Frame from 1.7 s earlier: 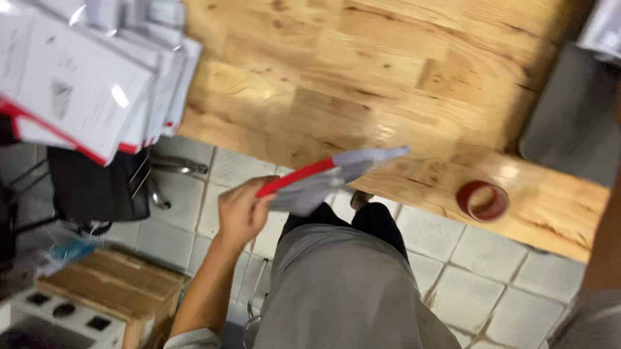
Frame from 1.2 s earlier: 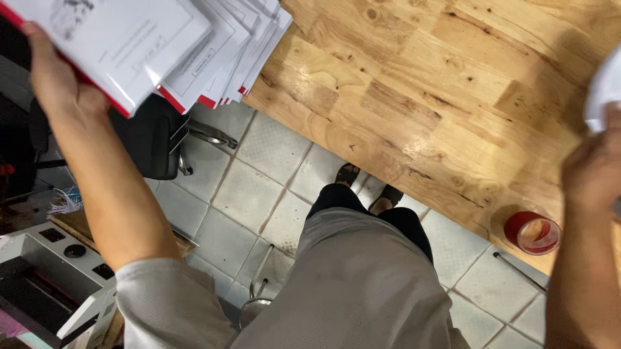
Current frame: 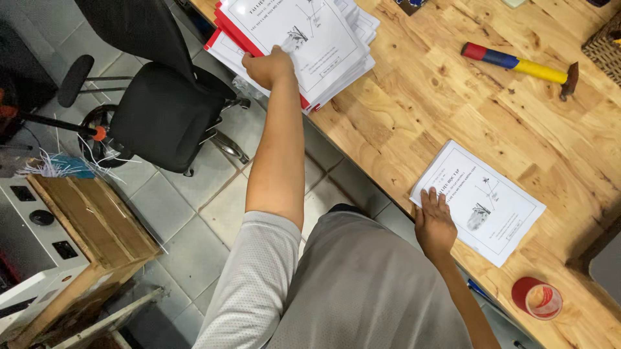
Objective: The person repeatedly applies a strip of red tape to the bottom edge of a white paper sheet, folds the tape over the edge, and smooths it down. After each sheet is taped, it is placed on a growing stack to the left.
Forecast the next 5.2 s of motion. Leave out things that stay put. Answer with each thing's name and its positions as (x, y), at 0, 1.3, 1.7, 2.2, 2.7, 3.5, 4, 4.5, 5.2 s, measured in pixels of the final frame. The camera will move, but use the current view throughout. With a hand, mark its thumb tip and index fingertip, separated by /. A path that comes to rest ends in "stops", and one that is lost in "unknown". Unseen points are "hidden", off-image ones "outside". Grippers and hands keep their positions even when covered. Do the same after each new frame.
white booklet with red tape spine: (294, 39) outside stops
white booklet with red tape spine: (477, 202) (475, 170) (473, 170) (478, 172) stops
roll of red tape: (537, 298) (537, 298) (536, 255) (449, 254) (477, 263) (520, 295) (550, 300) (545, 295) (544, 294)
left hand: (274, 47)/(246, 55) (444, 178)/(453, 173) (485, 200)/(495, 185) (502, 217)/(499, 217) (458, 140)/(452, 139) (389, 133)/(386, 134) (409, 159)/(403, 141) (416, 153)/(413, 146) (417, 148)/(416, 148)
right hand: (418, 203)/(425, 189) (509, 249)/(540, 241) (547, 269)/(558, 268) (503, 282)/(506, 275) (511, 255)/(508, 252) (529, 279)/(534, 282) (539, 284)/(554, 285) (532, 276)/(550, 280) (530, 287)/(544, 290)

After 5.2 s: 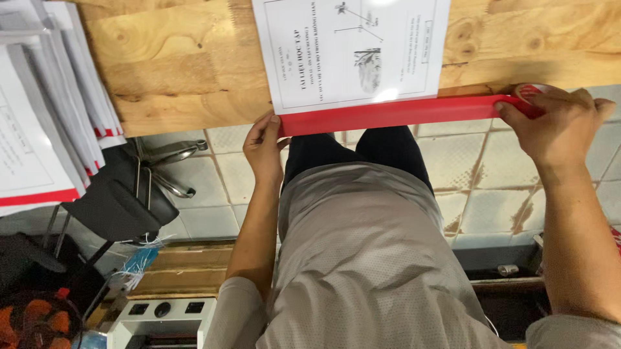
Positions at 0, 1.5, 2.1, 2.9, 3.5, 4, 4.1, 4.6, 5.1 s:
white booklet with red tape spine: (353, 53) (349, 40) (349, 48) (365, 54) (344, 47) (340, 94) (279, 27) (375, 46) (371, 45)
roll of red tape: (534, 101) (578, 86) (542, 131) (557, 78) stops
left hand: (273, 118)/(274, 112) (451, 91)/(411, 12) (456, 94)/(407, 16) (335, 152)/(332, 118) (299, 129)/(305, 114) (320, 186)/(315, 189) (347, 205)/(334, 205) (356, 133)/(360, 114) (362, 121)/(357, 119)
right hand: (508, 118)/(527, 105) (523, 102)/(534, 98) (502, 127)/(505, 144) (409, 139)/(416, 99) (407, 130)/(408, 99) (375, 151)/(376, 126) (409, 138)/(410, 119) (396, 116)/(388, 119) (358, 130)/(379, 109)

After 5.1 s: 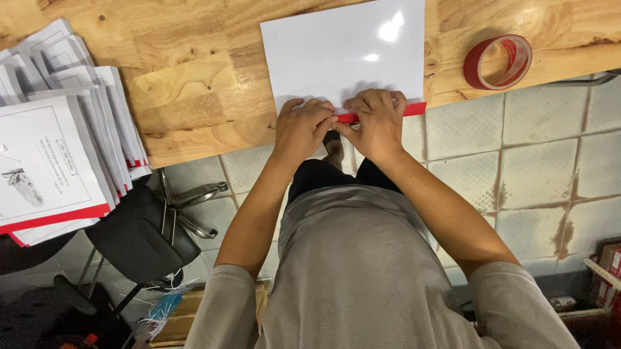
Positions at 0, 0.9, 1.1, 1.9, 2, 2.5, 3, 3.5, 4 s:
left hand: (335, 116)/(332, 116) (334, 119)/(327, 113) (338, 123)/(296, 94) (340, 122)/(331, 111) (344, 118)/(337, 114) (344, 112)/(336, 107) (341, 113)/(334, 109) (302, 127)/(286, 120) (285, 123)/(276, 122)
right hand: (336, 128)/(352, 107) (344, 122)/(347, 114) (340, 121)/(345, 116) (377, 123)/(378, 96) (403, 118)/(410, 94) (419, 100)/(427, 87) (359, 133)/(357, 108) (389, 112)/(390, 89) (303, 124)/(313, 113)

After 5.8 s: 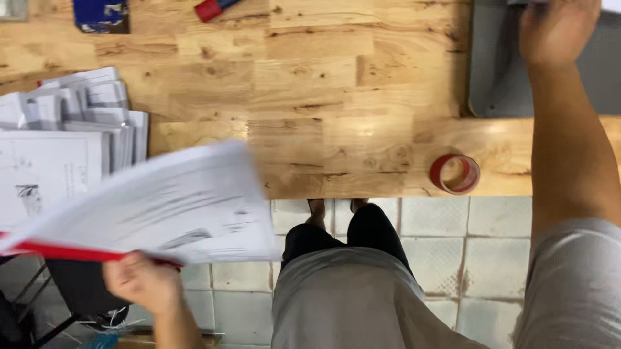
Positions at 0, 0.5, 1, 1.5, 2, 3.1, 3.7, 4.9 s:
white booklet with red tape spine: (160, 211) (4, 214) (39, 213) (63, 222) outside (42, 199) stops
white booklet with red tape spine: hidden hidden hidden (346, 145) (328, 183) (319, 163) (324, 152) (324, 152)
roll of red tape: (454, 174) (454, 174) (454, 174) (454, 174) (454, 174) (454, 174) (370, 218) (373, 286)
left hand: (133, 253)/(134, 235) outside/(3, 234) (16, 242)/(25, 255) (38, 247)/(16, 252) outside (286, 218)/(283, 204) (339, 227)/(351, 203) (212, 221)/(218, 220)

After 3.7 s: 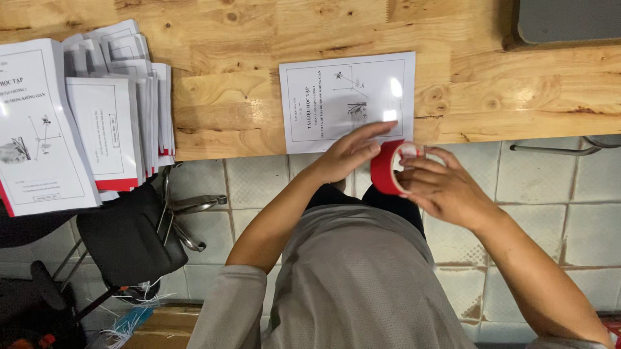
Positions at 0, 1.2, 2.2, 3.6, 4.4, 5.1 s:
roll of red tape: (396, 168) (403, 223) (488, 144) (491, 142) (485, 144) (481, 140)
left hand: (376, 150)/(387, 126) (242, 159)/(247, 159) (278, 153)/(276, 150) (285, 141)/(283, 138) (285, 137)/(285, 138) (396, 134)/(368, 85)
right hand: (409, 198)/(408, 188) (394, 200)/(391, 192) (458, 146)/(469, 134) (459, 141)/(471, 131) (468, 147)/(476, 141) (473, 139)/(477, 138)

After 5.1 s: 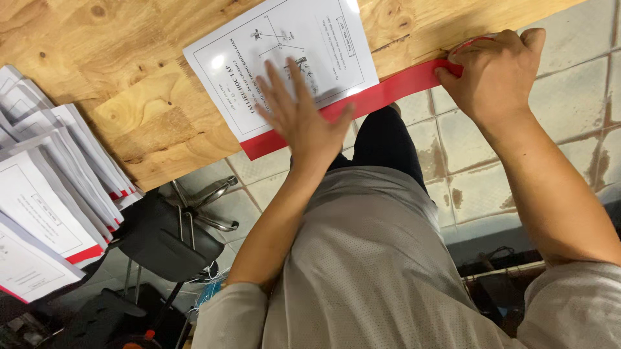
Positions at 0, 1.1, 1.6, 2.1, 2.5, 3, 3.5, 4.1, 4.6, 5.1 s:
white booklet with red tape spine: (283, 68) (284, 59) (288, 72) (281, 73) (268, 97) (279, 71) (291, 62) (289, 61) (281, 63) (286, 59)
roll of red tape: (471, 55) (521, 43) (480, 8) stops
left hand: (347, 106)/(283, 63) (377, 82)/(314, 31) (288, 158)/(267, 130) (279, 155)/(266, 133) (253, 175)/(254, 164) (306, 161)/(283, 135) (291, 131)/(290, 129) (291, 128)/(288, 127) (296, 136)/(266, 117) (197, 161)/(159, 162)
right hand: (453, 73)/(457, 69) (500, 75)/(507, 77) (353, 127)/(340, 90) (330, 135)/(308, 115) (299, 161)/(285, 133) (316, 111)/(318, 114) (306, 139)/(324, 120) (405, 90)/(414, 85) (298, 125)/(306, 118) (298, 122)/(303, 115)

